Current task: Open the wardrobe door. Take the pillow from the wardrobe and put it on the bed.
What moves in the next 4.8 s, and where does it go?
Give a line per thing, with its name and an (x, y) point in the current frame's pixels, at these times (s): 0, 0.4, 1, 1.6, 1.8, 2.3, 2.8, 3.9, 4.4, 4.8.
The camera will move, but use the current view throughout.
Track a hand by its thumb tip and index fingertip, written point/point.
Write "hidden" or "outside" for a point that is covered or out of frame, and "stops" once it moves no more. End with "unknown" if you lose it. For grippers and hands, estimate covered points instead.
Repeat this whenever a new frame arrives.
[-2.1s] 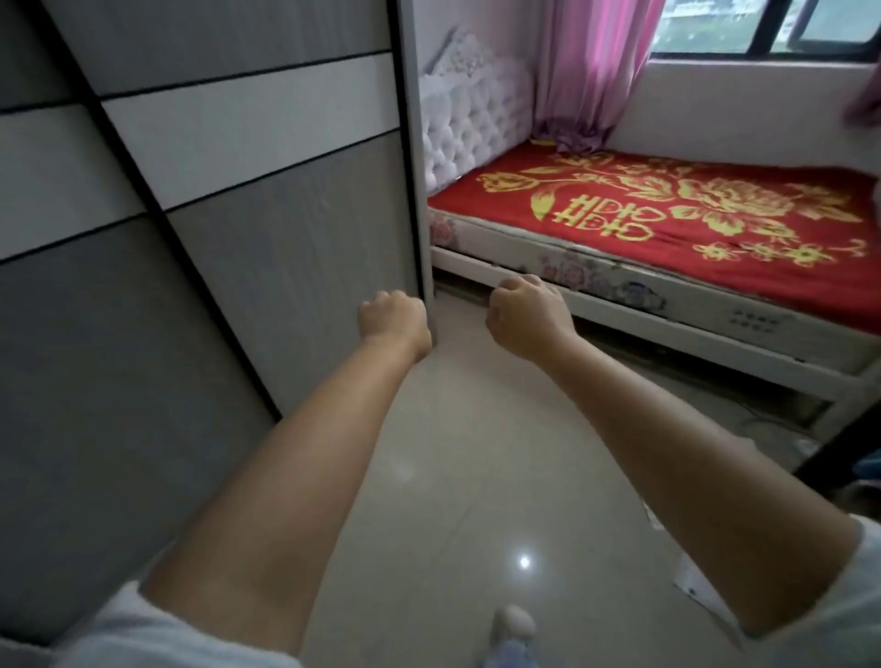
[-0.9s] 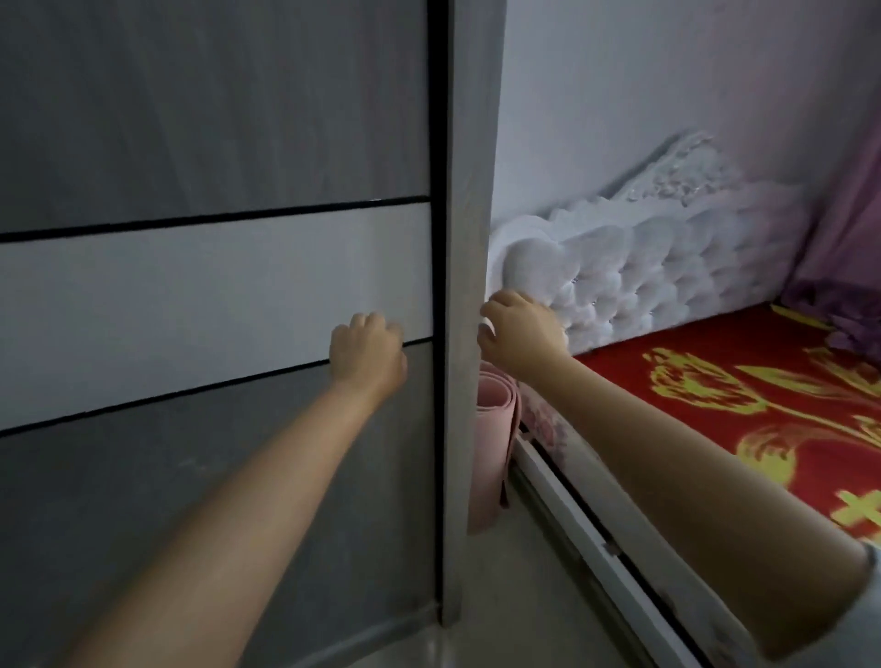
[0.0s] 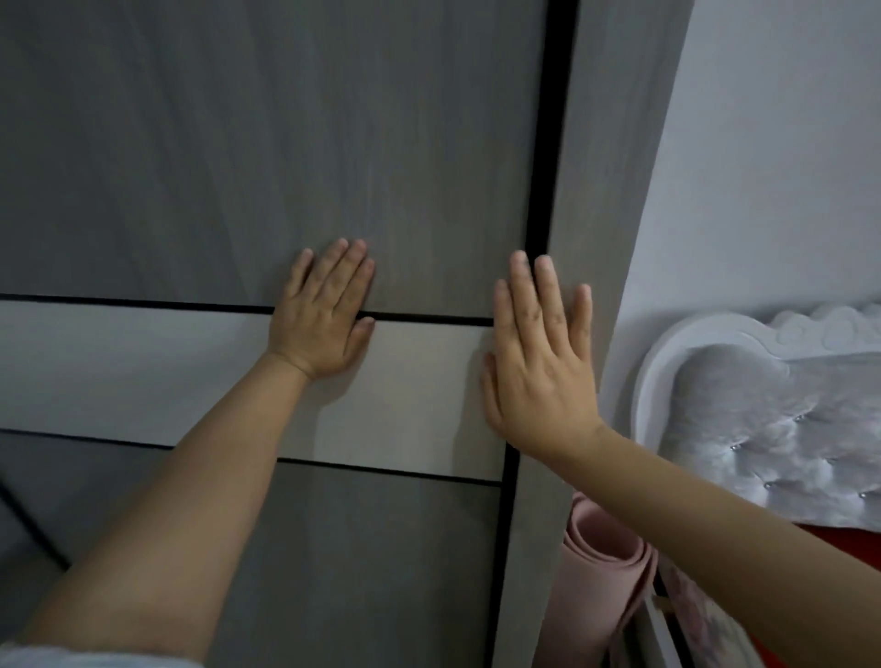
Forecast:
grey sliding wardrobe door with white stripe: (241, 372) (215, 381) (114, 371) (29, 362) outside outside outside hidden hidden hidden
plain blue pillow: hidden hidden (449, 548) (449, 548) (449, 548) (449, 548) (449, 548) (449, 548) (439, 544) (426, 564)
left hand: (377, 311)/(377, 251) (317, 305)/(313, 246) (83, 291)/(40, 241) outside outside outside outside (256, 517)/(265, 520) (390, 480)/(389, 482) (405, 483)/(431, 470)
right hand: (503, 340)/(516, 268) (382, 317)/(381, 260) (184, 313)/(192, 263) outside outside outside outside (294, 586)/(302, 593) (420, 521)/(445, 540) (394, 542)/(407, 547)

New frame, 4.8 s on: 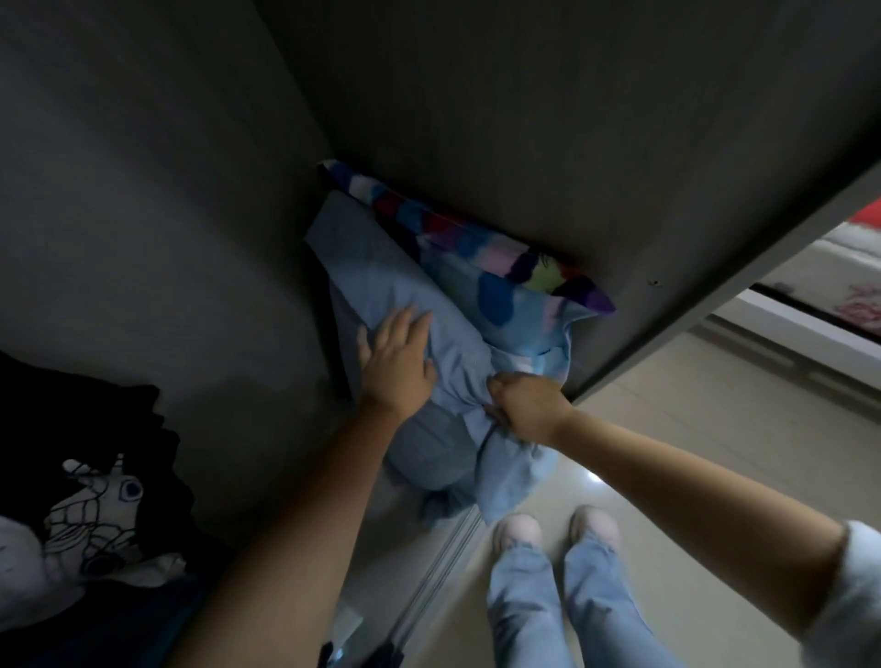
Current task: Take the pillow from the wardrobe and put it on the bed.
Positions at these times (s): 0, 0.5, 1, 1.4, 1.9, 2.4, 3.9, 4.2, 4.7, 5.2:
plain blue pillow: (434, 379) (420, 422) (478, 508) (725, 541) outside outside (688, 143) (711, 95) outside outside
left hand: (424, 354)/(425, 308) (428, 395)/(425, 384) (498, 490)/(490, 485) outside outside unknown
right hand: (487, 405)/(494, 391) (477, 503)/(483, 488) (632, 593)/(667, 615) outside outside unknown

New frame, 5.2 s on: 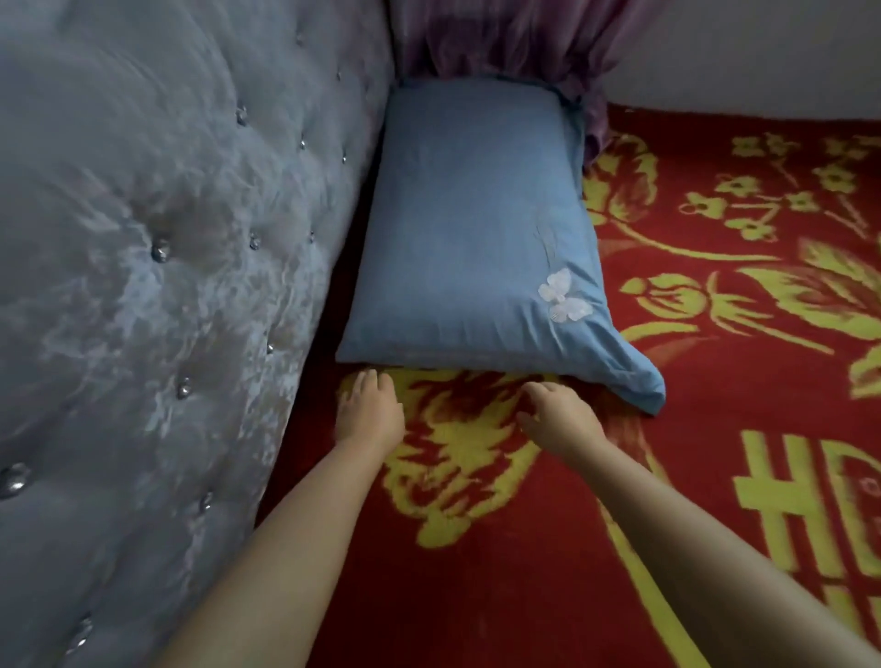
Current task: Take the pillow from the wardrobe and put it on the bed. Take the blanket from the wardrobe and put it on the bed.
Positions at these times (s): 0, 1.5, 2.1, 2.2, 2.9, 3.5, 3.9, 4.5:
left hand: (392, 397)/(378, 367) (347, 424)/(324, 405) (364, 641)/(356, 629) outside unknown
right hand: (519, 413)/(524, 396) (416, 449)/(422, 413) (467, 611)/(459, 570) outside/(450, 630) unknown

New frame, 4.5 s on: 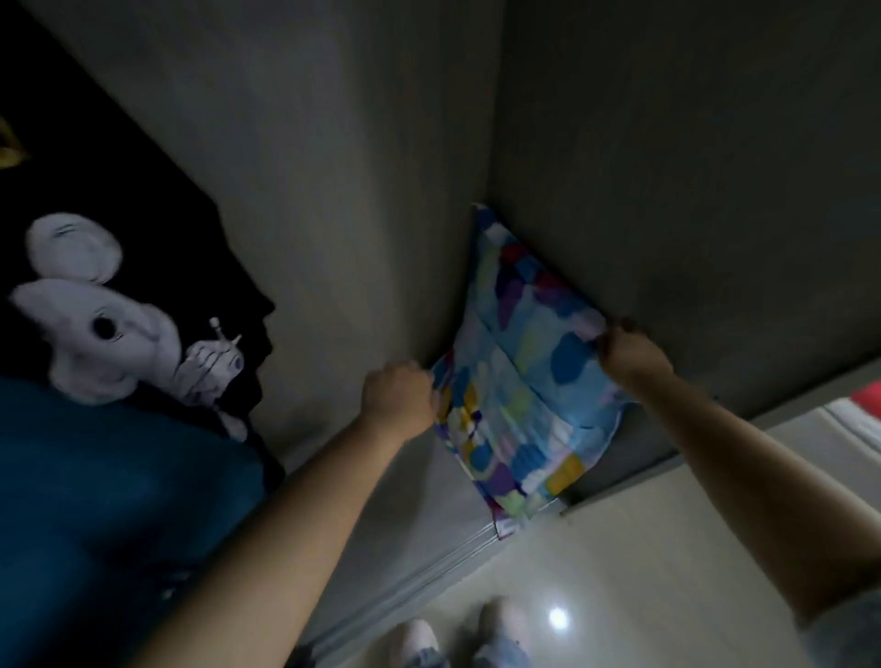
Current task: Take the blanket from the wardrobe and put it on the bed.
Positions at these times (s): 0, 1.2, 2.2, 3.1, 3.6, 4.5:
multicolored feather-print pillow: (523, 372) (496, 391) (456, 454) outside outside outside
left hand: (430, 383)/(421, 374) (528, 330)/(532, 312) (456, 443)/(491, 426) outside outside outside
right hand: (602, 342)/(609, 335) (554, 402)/(548, 394) (514, 524)/(514, 516) outside unknown

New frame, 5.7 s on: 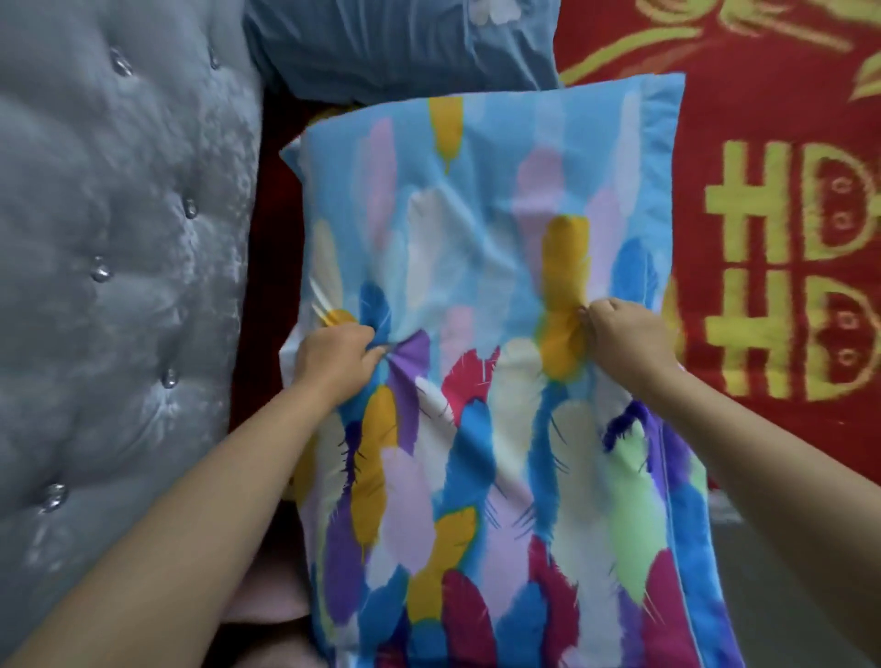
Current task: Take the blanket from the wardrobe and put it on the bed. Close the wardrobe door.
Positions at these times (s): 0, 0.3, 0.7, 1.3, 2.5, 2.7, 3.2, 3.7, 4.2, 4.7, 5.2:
multicolored feather-print pillow: (482, 393) (395, 285) outside stops
left hand: (386, 340)/(356, 351) (282, 250)/(271, 243) (374, 392)/(364, 379) outside unknown
right hand: (590, 318)/(608, 329) (521, 249)/(520, 246) (501, 364)/(497, 345) outside unknown

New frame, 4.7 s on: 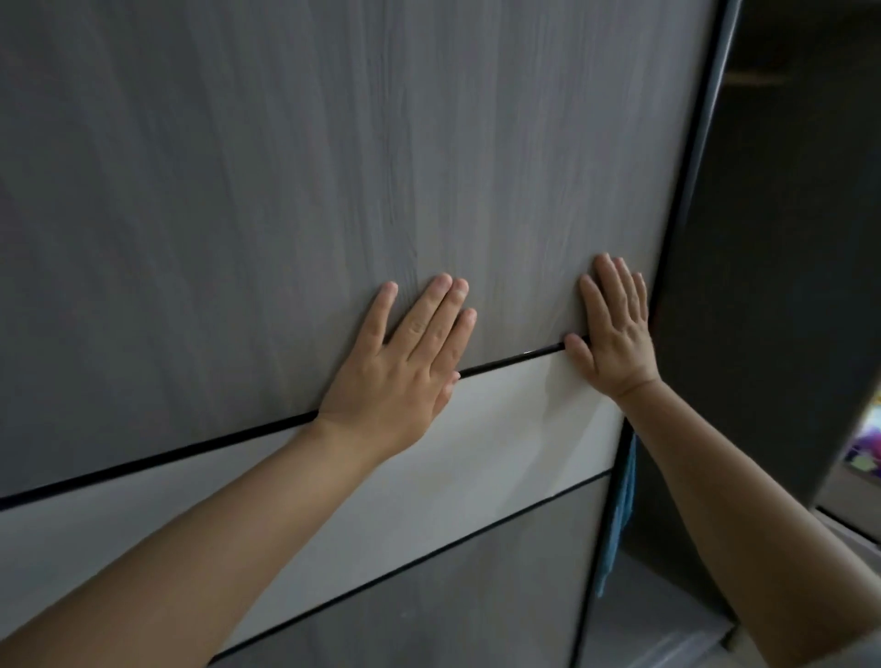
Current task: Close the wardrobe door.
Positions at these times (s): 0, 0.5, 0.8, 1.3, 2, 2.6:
grey sliding wardrobe door with white stripe: (351, 413) (555, 373) (638, 339) (727, 317) (834, 292) (837, 296)
left hand: (451, 358)/(455, 292) (623, 319)/(610, 273) (704, 298)/(687, 256) (800, 269)/(789, 229) (860, 248)/(840, 213) (857, 250)/(836, 216)
right hand: (562, 310)/(583, 268) (691, 295)/(695, 249) (746, 283)/(765, 239) (802, 280)/(827, 243) (860, 274)/(861, 255) (859, 278)/(857, 254)

